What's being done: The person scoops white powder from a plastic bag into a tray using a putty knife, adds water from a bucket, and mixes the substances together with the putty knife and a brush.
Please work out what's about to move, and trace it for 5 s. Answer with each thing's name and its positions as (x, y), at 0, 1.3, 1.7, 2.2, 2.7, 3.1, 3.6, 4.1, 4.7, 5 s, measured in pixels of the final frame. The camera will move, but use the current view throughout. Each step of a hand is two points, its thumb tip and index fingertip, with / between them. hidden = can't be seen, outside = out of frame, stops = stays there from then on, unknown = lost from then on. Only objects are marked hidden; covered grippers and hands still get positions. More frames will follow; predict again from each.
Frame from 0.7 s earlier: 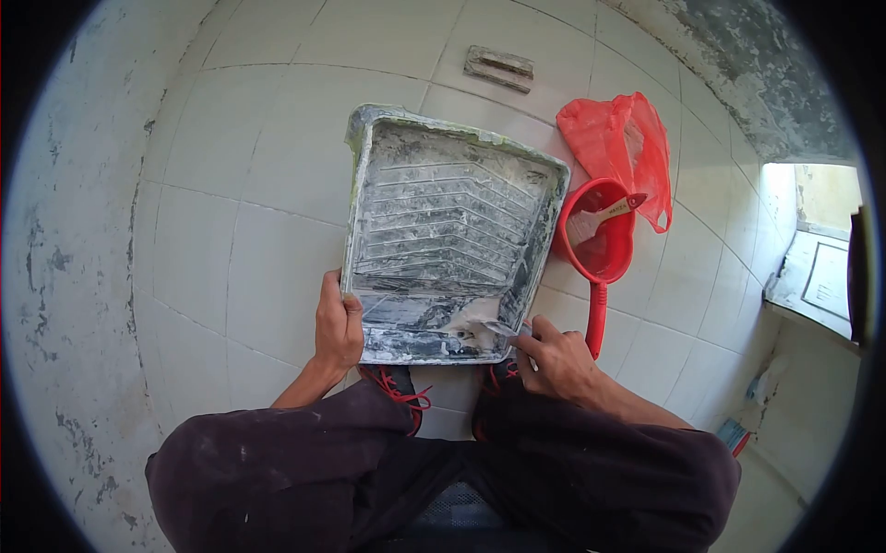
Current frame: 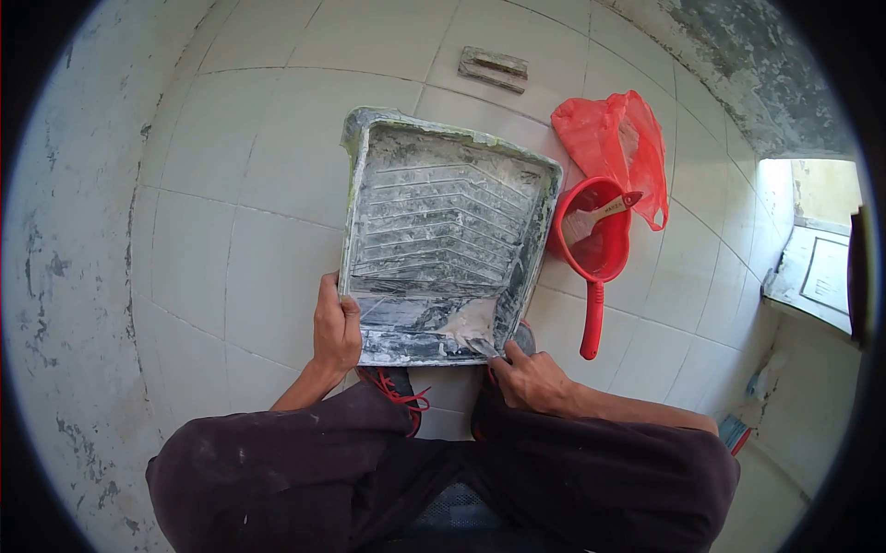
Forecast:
paint-stained plastic roller tray: (446, 241) (445, 241) (443, 241) (416, 243) stops
metal putty knife: (490, 351) (490, 344) (494, 331) (490, 326) (496, 325) (499, 312) (493, 319) (495, 320) stops
left hand: (349, 299)/(346, 274) (347, 296)/(346, 274) (348, 295)/(347, 274) (338, 299)/(333, 282) (341, 314)/(334, 294) stops
right hand: (504, 379)/(497, 364) (504, 359)/(500, 347) (511, 352)/(510, 339) (506, 362)/(499, 337) (509, 355)/(505, 334) (512, 345)/(506, 327) (506, 354)/(498, 334) (507, 352)/(498, 335) (512, 347)/(504, 329) (512, 350)/(506, 332)

